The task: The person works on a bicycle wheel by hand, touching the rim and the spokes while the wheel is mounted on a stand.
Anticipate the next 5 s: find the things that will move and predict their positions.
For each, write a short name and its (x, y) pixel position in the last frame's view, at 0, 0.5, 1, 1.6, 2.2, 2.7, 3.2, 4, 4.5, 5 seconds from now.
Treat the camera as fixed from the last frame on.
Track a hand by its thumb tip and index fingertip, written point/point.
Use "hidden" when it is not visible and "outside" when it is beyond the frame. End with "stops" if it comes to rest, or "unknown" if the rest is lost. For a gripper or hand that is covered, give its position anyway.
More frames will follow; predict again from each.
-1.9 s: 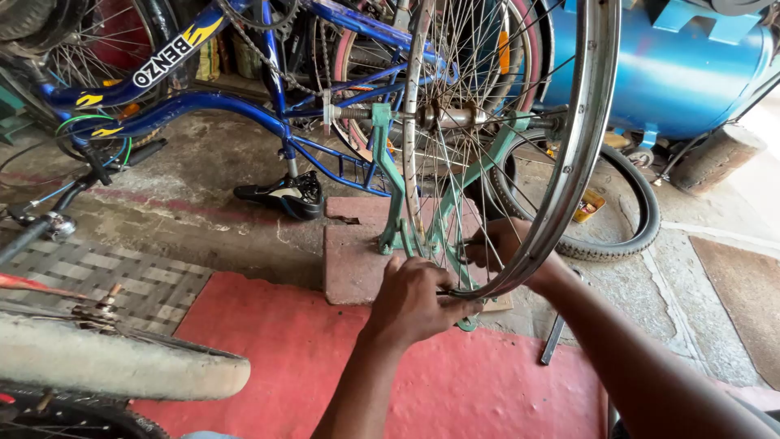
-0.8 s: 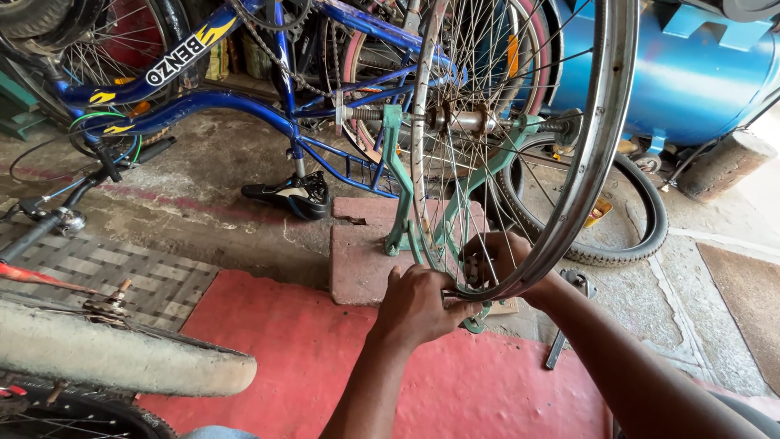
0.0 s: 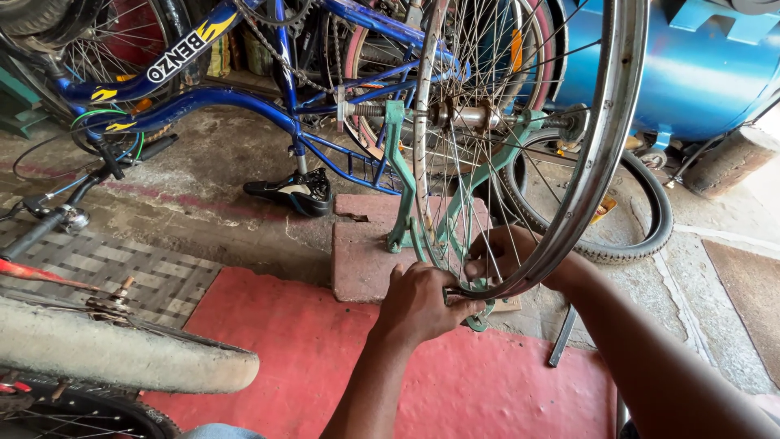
left hand: (481, 310)/(452, 300) (482, 312)/(448, 290) (480, 316)/(446, 291) (482, 318)/(453, 299) (486, 315)/(451, 292) (481, 306)/(462, 296) (488, 312)/(462, 281) (487, 312)/(438, 242) stops
right hand: (466, 268)/(475, 266) (460, 273)/(484, 265) (463, 279)/(454, 278) (472, 281)/(456, 273) (467, 272)/(458, 261) (463, 268)/(456, 260) (464, 258)/(456, 253) (469, 282)/(468, 268) (468, 274)/(454, 260) (469, 262)/(463, 254)

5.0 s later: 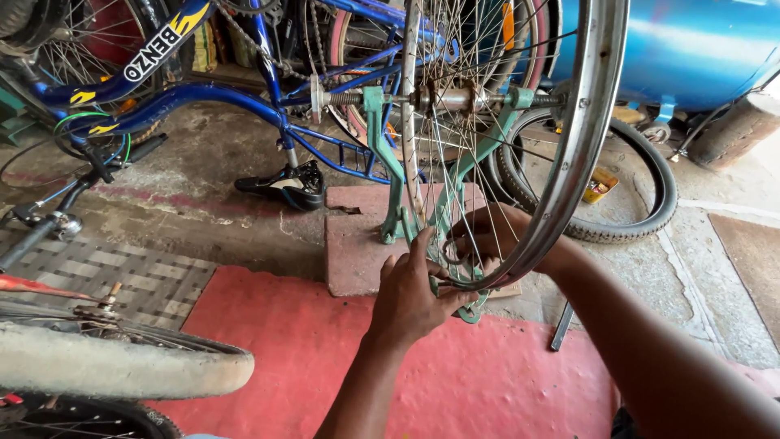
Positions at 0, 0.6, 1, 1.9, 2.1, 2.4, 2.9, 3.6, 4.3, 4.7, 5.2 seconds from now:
bare silver spoked bicycle wheel: (487, 104) (483, 104) (487, 104) (520, 74) (520, 74) (486, 95) (464, 101) (520, 51) (503, 71) (491, 77) (491, 77)
left hand: (477, 300)/(428, 228) (478, 299)/(426, 227) (477, 297)/(424, 223) (425, 269)/(428, 217) (406, 167)/(400, 132) (409, 117)/(404, 80) (391, 114)/(394, 115) (530, 34)/(484, 95) (553, 185)/(520, 192) (445, 298)/(437, 266) (470, 303)/(462, 275)
right hand: (460, 249)/(454, 241) (451, 277)/(469, 256) (451, 270)/(453, 258) (501, 172)/(490, 159) (528, 107)/(523, 88) (499, 111)/(498, 96) (489, 112)/(488, 98) (517, 189)/(515, 182) (492, 280)/(488, 267) (503, 279)/(494, 260) (494, 273)/(487, 264)

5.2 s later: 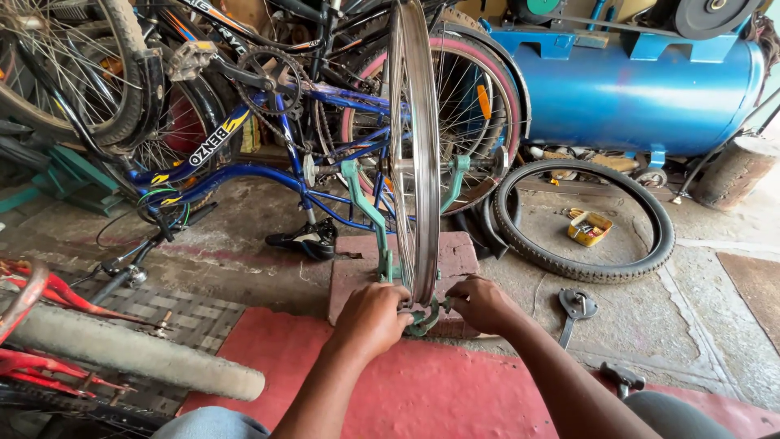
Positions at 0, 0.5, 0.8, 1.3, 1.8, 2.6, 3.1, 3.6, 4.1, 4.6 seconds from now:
small metal spoke wrench: hidden hidden hidden hidden hidden hidden (431, 266) (424, 277) (420, 278) (424, 272)
left hand: (410, 320)/(406, 298) (392, 315)/(396, 295) (398, 323)/(393, 298) (423, 291)/(409, 292) (424, 278)/(405, 283) (426, 296)/(408, 276) (419, 314)/(412, 309) (429, 312)/(423, 308) (429, 312)/(426, 308) (429, 312)/(430, 303)
right hand: (452, 303)/(451, 296) (447, 310)/(456, 310) (447, 310)/(457, 312) (446, 309)/(457, 313) (445, 309)/(455, 309) (451, 310)/(446, 304) (440, 270)/(434, 257) (434, 280)/(424, 273) (427, 286)/(421, 277) (424, 285)/(427, 271)

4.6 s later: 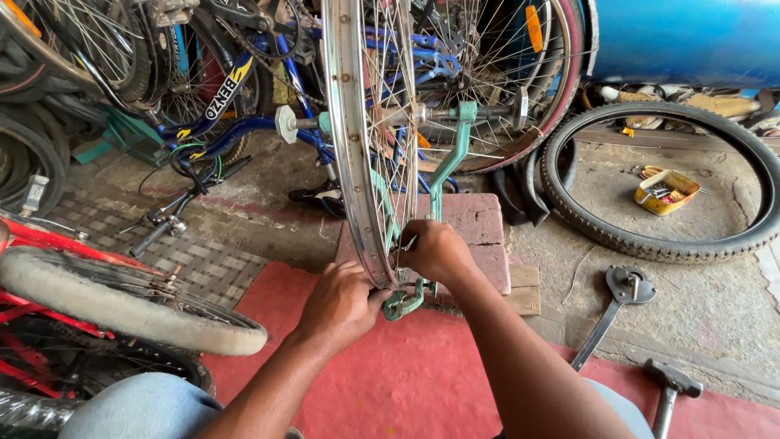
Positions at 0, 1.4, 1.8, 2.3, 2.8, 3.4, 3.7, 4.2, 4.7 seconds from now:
bare silver spoked bicycle wheel: (375, 117) (375, 117) (377, 118) (373, 117) (380, 116) (400, 118) (399, 117) (405, 115) (412, 120)
left hand: (387, 292)/(389, 282) (386, 291)/(387, 285) (385, 292)/(384, 292) (387, 292)/(381, 294) (380, 286)/(372, 290) stops
right hand: (398, 259)/(407, 244) (402, 262)/(402, 251) (405, 259)/(408, 252) (400, 262)/(395, 257) (406, 251)/(407, 256) (423, 252)/(422, 255) (420, 254)/(423, 258) (436, 232)/(443, 227) (394, 250)/(402, 253)

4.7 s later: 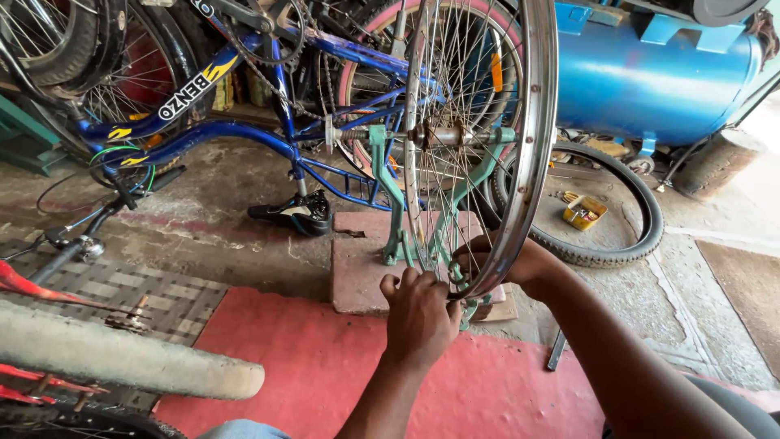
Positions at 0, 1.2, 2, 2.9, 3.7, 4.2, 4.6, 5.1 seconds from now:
small metal spoke wrench: (457, 267) (457, 270) (454, 272) (457, 271) (459, 264) (456, 271) (451, 274) (483, 263)
right hand: (461, 259)/(459, 263) (453, 268)/(455, 268) (456, 276)/(452, 259) (453, 282)/(464, 268) (461, 261)/(457, 256) (452, 283)/(458, 268) (449, 280)/(453, 270) (482, 259)/(470, 246)

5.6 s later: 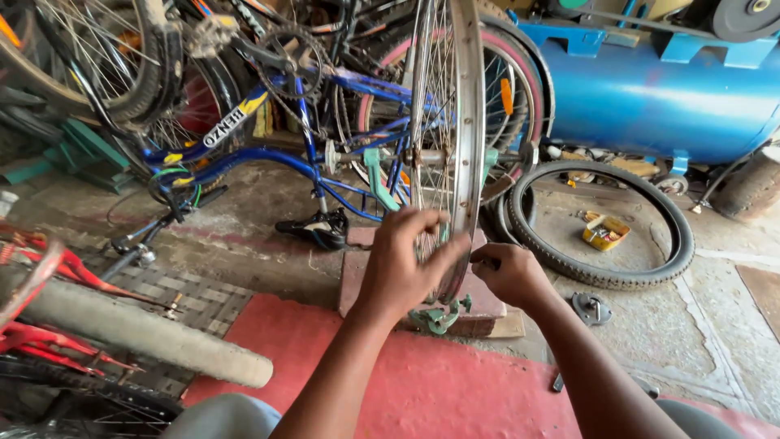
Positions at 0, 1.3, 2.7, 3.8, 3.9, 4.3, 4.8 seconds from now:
bare silver spoked bicycle wheel: (446, 152) (436, 150) (431, 164) hidden hidden hidden hidden
left hand: (464, 243)/(445, 226) (406, 296)/(407, 279) (445, 292)/(424, 277) unknown
right hand: (474, 265)/(474, 256) (487, 286)/(469, 286) (477, 265)/(477, 260) stops

